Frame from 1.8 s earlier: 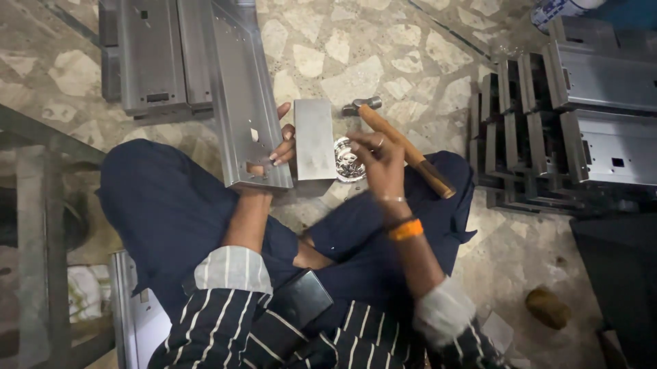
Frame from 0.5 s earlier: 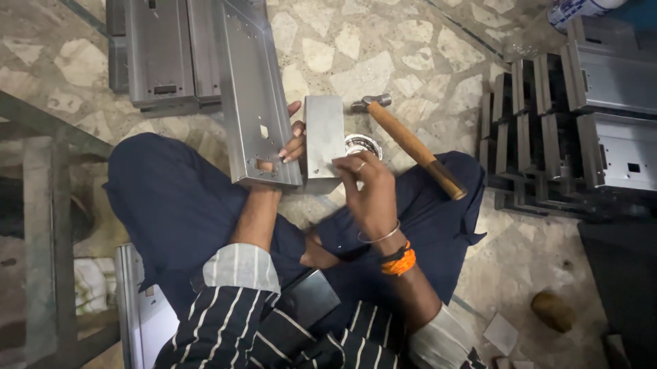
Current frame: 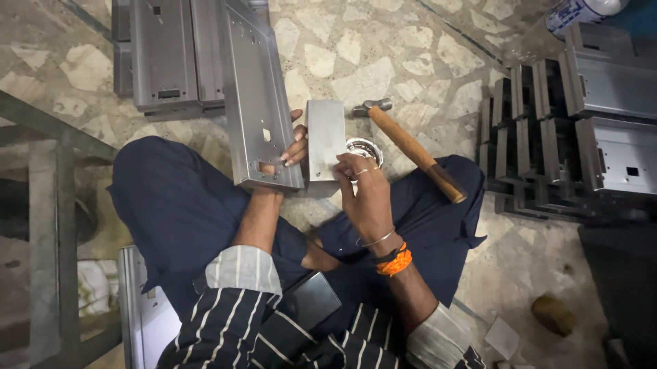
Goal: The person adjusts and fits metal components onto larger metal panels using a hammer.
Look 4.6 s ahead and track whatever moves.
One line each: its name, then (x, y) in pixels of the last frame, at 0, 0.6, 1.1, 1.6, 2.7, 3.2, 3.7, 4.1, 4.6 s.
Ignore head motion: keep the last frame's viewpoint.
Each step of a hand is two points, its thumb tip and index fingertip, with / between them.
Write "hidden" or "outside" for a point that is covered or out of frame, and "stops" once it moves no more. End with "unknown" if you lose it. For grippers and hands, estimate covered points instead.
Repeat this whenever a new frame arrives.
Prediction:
grey metal panel with cutouts: (258, 92) (261, 90) (265, 91) (261, 93) (317, 98) stops
left hand: (272, 125)/(299, 111) (259, 120)/(299, 109) (263, 121)/(302, 108) (260, 122)/(298, 109) (305, 116)/(298, 100) stops
right hand: (337, 175)/(340, 158) (335, 182)/(336, 173) (336, 267)/(330, 252) (360, 220)/(359, 209) (356, 176)/(353, 162) stops

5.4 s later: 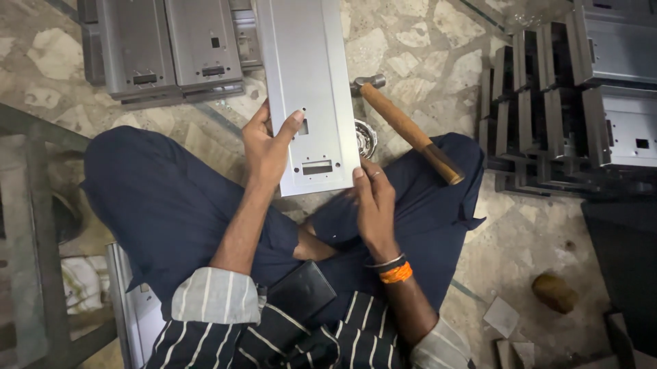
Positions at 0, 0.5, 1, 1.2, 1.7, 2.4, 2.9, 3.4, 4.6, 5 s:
wooden-handled hammer: (408, 129) (412, 129) (413, 155) (389, 190) (387, 187) (380, 185) (369, 189) (459, 136) (462, 157) (444, 137)
left hand: (298, 115)/(288, 94) (307, 114)/(299, 97) (307, 110)/(300, 99) (310, 111)/(304, 100) (309, 112)/(303, 102) (308, 112)/(300, 101) (310, 112)/(303, 100) (311, 114)/(303, 103) (306, 111)/(299, 102) (309, 111)/(305, 102)
right hand: (358, 170)/(353, 158) (396, 113)/(399, 98) (402, 172)/(406, 153) (377, 206)/(389, 191) (373, 204)/(388, 187) (368, 202)/(386, 187) (358, 206)/(373, 188) (417, 167)/(437, 149) (406, 175)/(411, 161) (399, 161)/(418, 150)

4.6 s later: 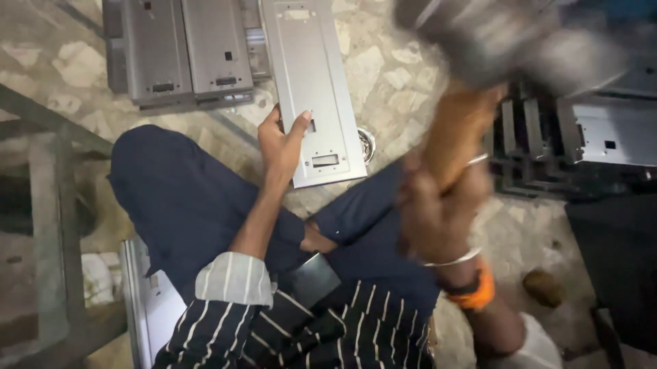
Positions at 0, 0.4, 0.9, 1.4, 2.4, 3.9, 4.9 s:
grey metal panel with cutouts: (312, 92) (318, 95) (313, 97) (314, 92) (227, 97) (242, 94) (240, 101)
wooden-handled hammer: (452, 149) (436, 130) (379, 159) (395, 127) (392, 134) stops
left hand: (307, 115)/(300, 107) (309, 114)/(305, 107) (306, 116)/(303, 109) (299, 113)/(298, 106) (243, 116)/(287, 97) (252, 115)/(296, 110) (246, 124)/(294, 114)
right hand: (402, 168)/(406, 156) (395, 154)/(412, 145) (368, 168)/(385, 179) (389, 131)/(384, 111) (367, 148)/(367, 144) (346, 152)/(347, 142) (329, 158)/(327, 150)

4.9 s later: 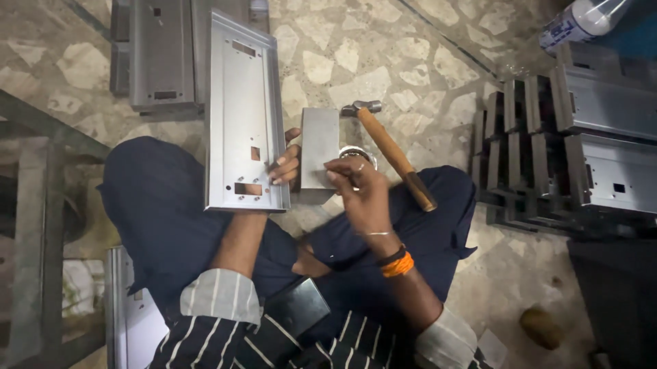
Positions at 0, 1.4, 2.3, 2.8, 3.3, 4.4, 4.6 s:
grey metal panel with cutouts: (246, 116) (243, 121) (244, 123) (245, 123) (240, 118) (329, 125) (329, 124)
left hand: (252, 139)/(298, 131) (249, 141)/(296, 137) (251, 142)/(298, 138) (252, 143)/(299, 138) (245, 145)/(289, 136) (300, 153)/(293, 130) (300, 154)/(293, 130)
right hand: (331, 177)/(330, 169) (330, 156)/(326, 151) (324, 159)/(326, 136) (326, 163)/(321, 136) (330, 163)/(330, 160) (353, 193)/(360, 179) (354, 192)/(358, 179)

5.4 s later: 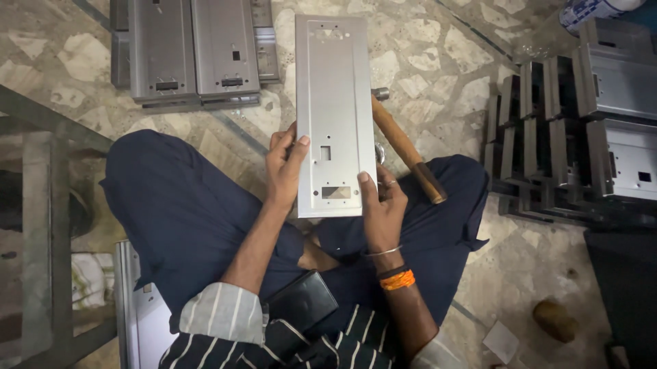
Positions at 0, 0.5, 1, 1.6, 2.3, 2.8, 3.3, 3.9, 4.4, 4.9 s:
wooden-handled hammer: (404, 145) (404, 145) (404, 145) (404, 145) (412, 140) (442, 132) (384, 193) (358, 210) stops
left hand: (306, 140)/(300, 121) (305, 140)/(299, 123) (306, 141)/(301, 123) (309, 142)/(303, 124) (308, 141)/(304, 122) (308, 139)/(303, 123) (311, 140)/(306, 123) (304, 132)/(308, 123) (314, 114)/(314, 114) (317, 113)/(319, 109)
right hand: (363, 176)/(368, 164) (364, 175)/(368, 163) (365, 175)/(369, 162) (374, 169)/(371, 169) (398, 133)/(406, 124) (426, 149)/(434, 145) (383, 221)/(390, 208) (359, 237)/(374, 227) (352, 244)/(360, 232) (358, 247)/(369, 226)

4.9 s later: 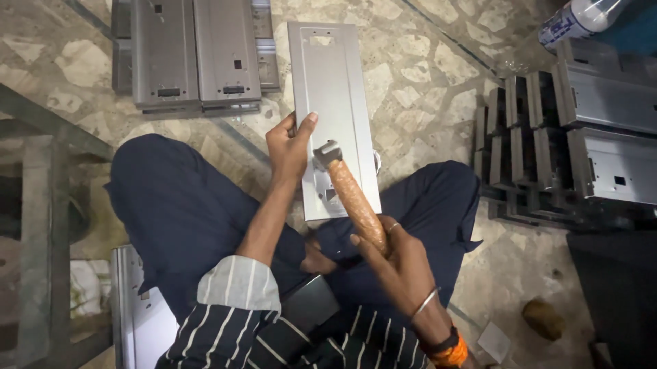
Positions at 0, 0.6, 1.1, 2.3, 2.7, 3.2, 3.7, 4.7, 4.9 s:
grey metal panel with cutouts: (332, 119) (336, 121) (338, 122) (340, 123) (329, 122) (260, 102) (275, 106) (276, 99) (274, 96)
wooden-handled hammer: (357, 207) (369, 207) (367, 208) (418, 143) (427, 138) stops
left hand: (313, 118)/(314, 115) (316, 119)/(317, 121) (319, 119)/(318, 117) (320, 117)/(319, 111) (302, 119)/(314, 122) (274, 119)/(298, 95) (280, 128)/(308, 101) (276, 123)/(314, 99) (278, 120)/(311, 98)
right hand: (357, 241)/(366, 222) (373, 229)/(388, 219) (367, 229)/(387, 222) (410, 143)/(413, 131) (379, 130)/(370, 142) (331, 162)/(331, 151) (360, 137)/(361, 136) (383, 153)/(384, 155) (396, 156)/(400, 163)

